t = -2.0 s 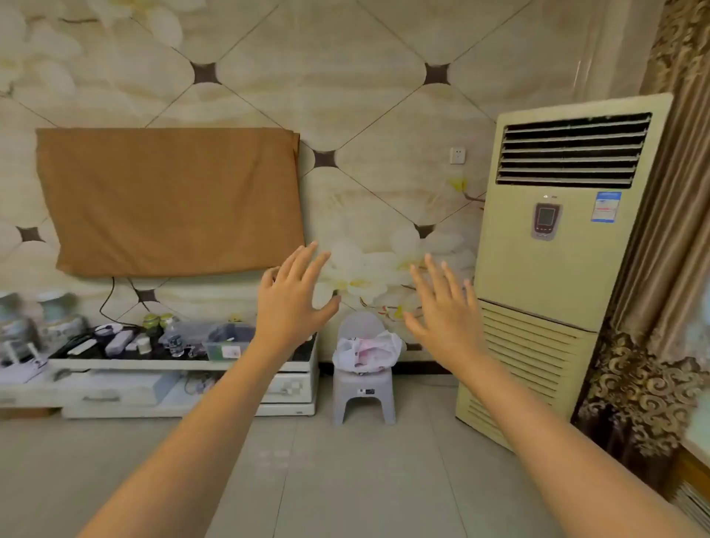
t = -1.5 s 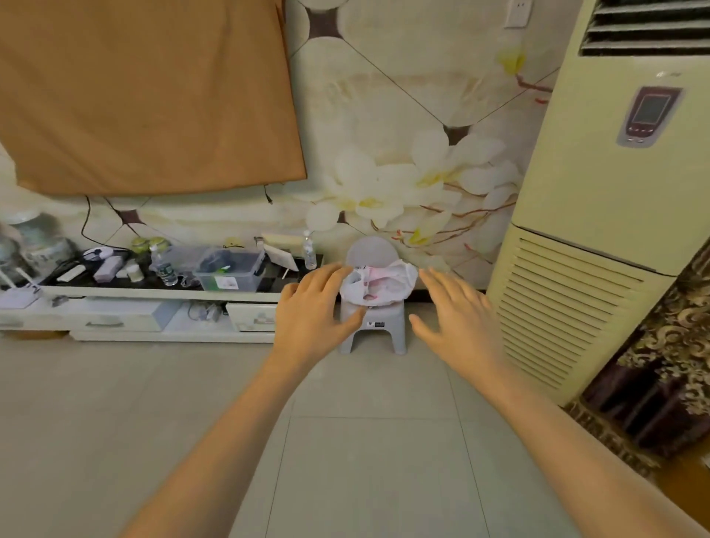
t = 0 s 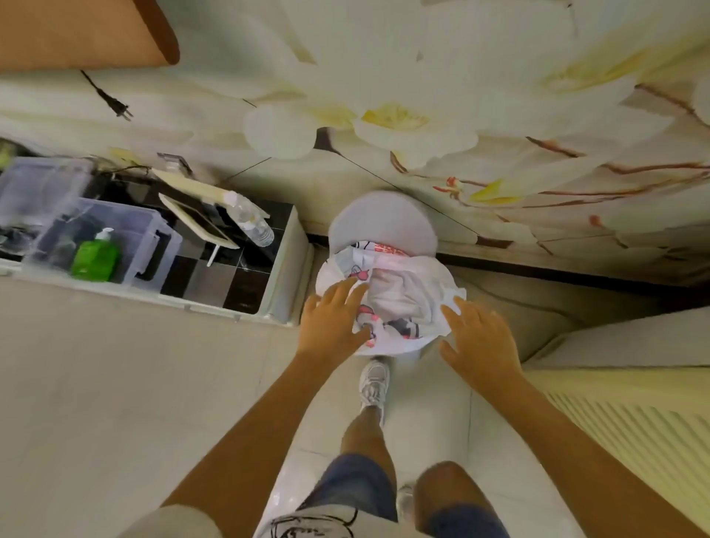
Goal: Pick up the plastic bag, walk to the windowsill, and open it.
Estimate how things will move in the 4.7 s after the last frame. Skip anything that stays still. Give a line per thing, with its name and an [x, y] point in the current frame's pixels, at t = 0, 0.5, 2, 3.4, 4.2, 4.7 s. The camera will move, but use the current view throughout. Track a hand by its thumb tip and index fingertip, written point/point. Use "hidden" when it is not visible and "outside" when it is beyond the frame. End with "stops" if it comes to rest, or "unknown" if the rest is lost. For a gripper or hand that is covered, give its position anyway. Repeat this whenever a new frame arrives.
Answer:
white printed plastic bag: [390, 297] [390, 297] [443, 241] outside hidden hidden
left hand: [377, 321]/[364, 278] [370, 303]/[357, 275] [405, 189]/[391, 151] unknown
right hand: [445, 352]/[452, 320] [422, 319]/[429, 288] [492, 210]/[512, 160] unknown

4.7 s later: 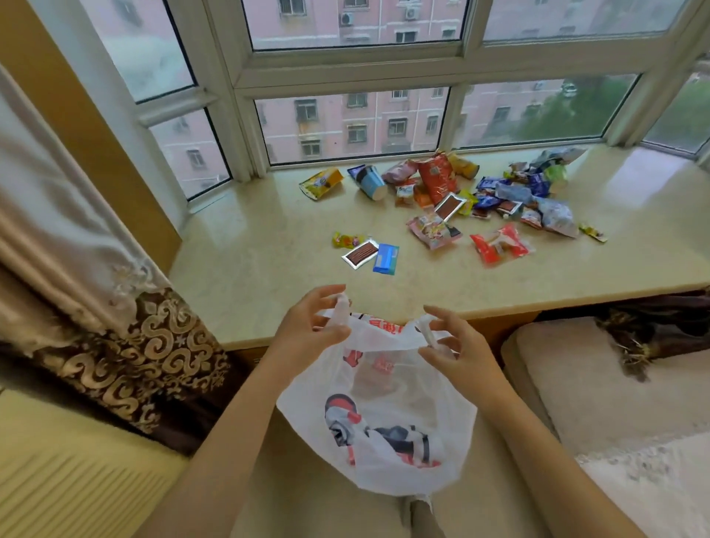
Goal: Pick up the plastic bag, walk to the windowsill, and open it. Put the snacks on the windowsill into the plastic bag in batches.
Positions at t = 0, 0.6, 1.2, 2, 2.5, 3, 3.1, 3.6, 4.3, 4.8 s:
white printed plastic bag: [379, 405] [384, 224] [299, 183] [296, 192] [304, 195] [308, 207] [309, 209] [303, 231] [319, 224] [327, 221]
left hand: [350, 328]/[348, 285] [338, 194]/[325, 172] [273, 168]/[262, 152] [271, 192]/[257, 179] [269, 203]/[259, 188] [340, 224]/[333, 218] [342, 227]/[335, 221] [327, 235]/[313, 229] [322, 208]/[317, 181] [309, 186]/[310, 183]
right hand: [418, 348]/[423, 305] [394, 192]/[389, 175] [319, 163]/[310, 146] [319, 184]/[312, 165] [337, 183]/[333, 164] [381, 216]/[377, 205] [384, 227]/[380, 216] [349, 260]/[333, 239] [369, 204]/[363, 192] [376, 191]/[385, 191]

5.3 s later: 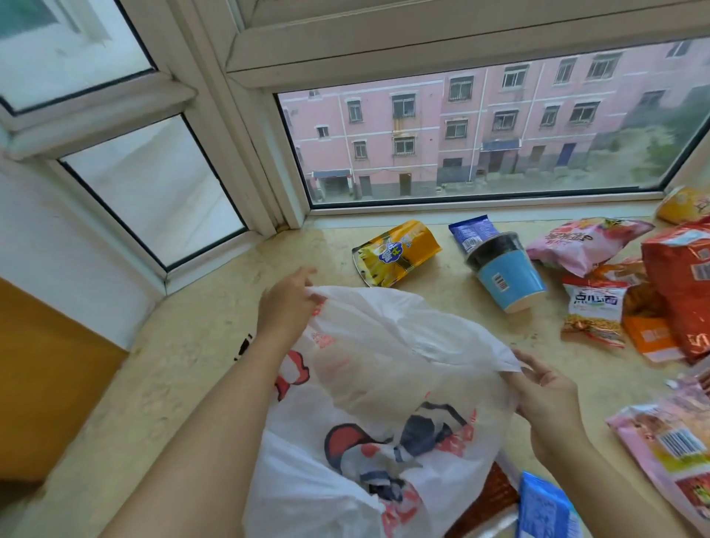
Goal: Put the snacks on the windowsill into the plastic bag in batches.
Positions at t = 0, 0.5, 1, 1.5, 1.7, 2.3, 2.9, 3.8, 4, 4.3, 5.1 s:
white printed plastic bag: [375, 408] [358, 408] [357, 423] [359, 422] [360, 429] [329, 432] [305, 428] stops
silver packet of spicy strips: [488, 502] [488, 502] [488, 502] [488, 502] [488, 502] [488, 502] [488, 502] [520, 523] [520, 524] [509, 516] [333, 415]
flat blue snack packet: [548, 510] [548, 510] [548, 510] [548, 510] [548, 510] [548, 510] [548, 510] outside outside outside [452, 467]
left hand: [318, 295]/[316, 271] [376, 338]/[358, 278] [422, 443]/[425, 361] [398, 459]/[398, 374] [378, 458]/[383, 375] [260, 470]/[292, 421] outside/[468, 470] outside/[484, 508] outside/[493, 495] outside/[485, 510] [310, 472]/[332, 417]
right hand: [497, 365]/[501, 346] [452, 372]/[473, 326] [438, 530]/[413, 443] outside/[443, 487] [480, 536]/[439, 484] [426, 523]/[402, 475] outside/[490, 487] outside outside outside [494, 465]/[460, 459]

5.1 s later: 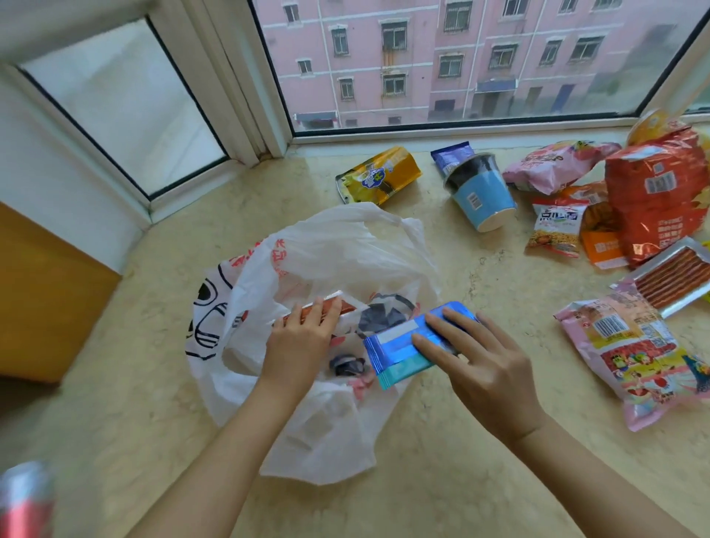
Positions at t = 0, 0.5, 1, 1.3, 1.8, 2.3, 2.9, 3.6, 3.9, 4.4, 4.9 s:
silver packet of spicy strips: [318, 311] [252, 324] [227, 339] [233, 345] stops
flat blue snack packet: [419, 343] [309, 315] [297, 320] [289, 320] stops
small yellow snack packet: [440, 335] [440, 335] [440, 335] [440, 335] [433, 336] [495, 315] [523, 323] [440, 323] [319, 315] [243, 330] [241, 326]
pink cartoon snack bag: [632, 352] [632, 352] [632, 352] [632, 352] [632, 352] [620, 354] [610, 356] [519, 336] [422, 332] [286, 314] [275, 316]
left hand: [299, 358]/[318, 315] [279, 344]/[274, 297] [259, 359]/[258, 328] [321, 351]/[323, 320] [422, 345]/[436, 299] [493, 333]/[481, 295] [525, 344]/[505, 304] [442, 342]/[423, 297] [321, 340]/[297, 300] [216, 352]/[220, 310] [230, 334]/[230, 299]
right hand: [452, 334]/[424, 332] [327, 322]/[306, 307] [292, 344]/[311, 333] [368, 350]/[365, 323] [497, 354]/[492, 323] [585, 355]/[584, 314] [591, 371]/[597, 313] [516, 366]/[493, 300] [427, 370]/[398, 304] [274, 332]/[261, 286] [246, 323]/[263, 287]

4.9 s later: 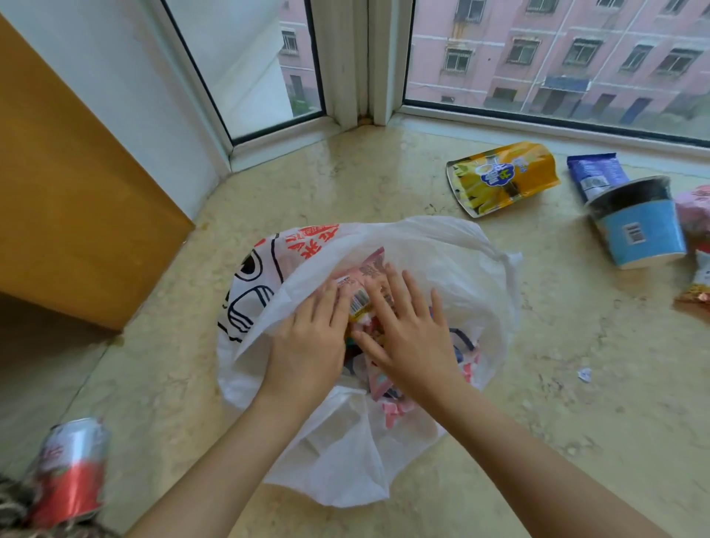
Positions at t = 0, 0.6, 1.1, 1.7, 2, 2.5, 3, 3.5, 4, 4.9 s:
pink cartoon snack bag: [372, 316] [372, 287] stops
yellow-orange snack pouch: [501, 177] [501, 177] [501, 177] [504, 174] [511, 172] [531, 175] [499, 257] [375, 346] [354, 313] [333, 343]
blue and black noodle cup: [637, 223] [637, 223] [637, 223] [628, 211] [635, 218] [636, 214] [602, 312] [508, 365] [437, 344] [299, 444]
left hand: [331, 333]/[337, 291] [508, 293]/[523, 254] [520, 230]/[539, 179] [530, 179]/[535, 159] [523, 176]/[548, 150] [536, 186]/[581, 143] [508, 262]/[553, 229] [397, 351]/[426, 320] [368, 351]/[339, 278] [286, 457]/[286, 372]
right hand: [356, 326]/[373, 284] [584, 320]/[579, 290] [624, 270]/[623, 239] [613, 239]/[624, 186] [605, 249]/[621, 190] [610, 255]/[626, 189] [567, 347]/[594, 271] [490, 411]/[491, 329] [416, 384]/[424, 302] [278, 477]/[310, 385]

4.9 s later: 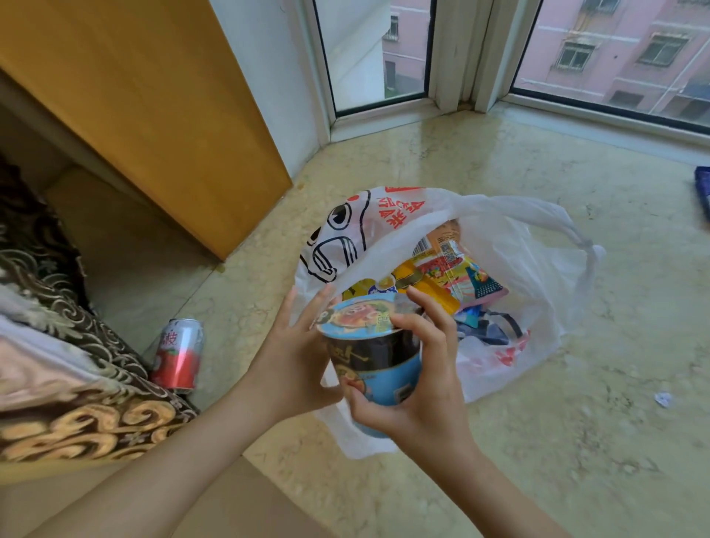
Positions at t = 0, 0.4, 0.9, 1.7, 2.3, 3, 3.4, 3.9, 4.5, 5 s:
blue and black noodle cup: [374, 361] [365, 322] [328, 321] [336, 302] [336, 302] hidden hidden hidden hidden hidden
left hand: [347, 384]/[358, 317] [335, 370]/[311, 300] [311, 380]/[293, 295] [357, 378]/[347, 300] [632, 413]/[620, 356] outside outside outside outside outside
right hand: [350, 384]/[391, 316] [344, 337]/[387, 301] [317, 342]/[328, 317] [396, 345]/[398, 300] outside outside outside outside outside outside

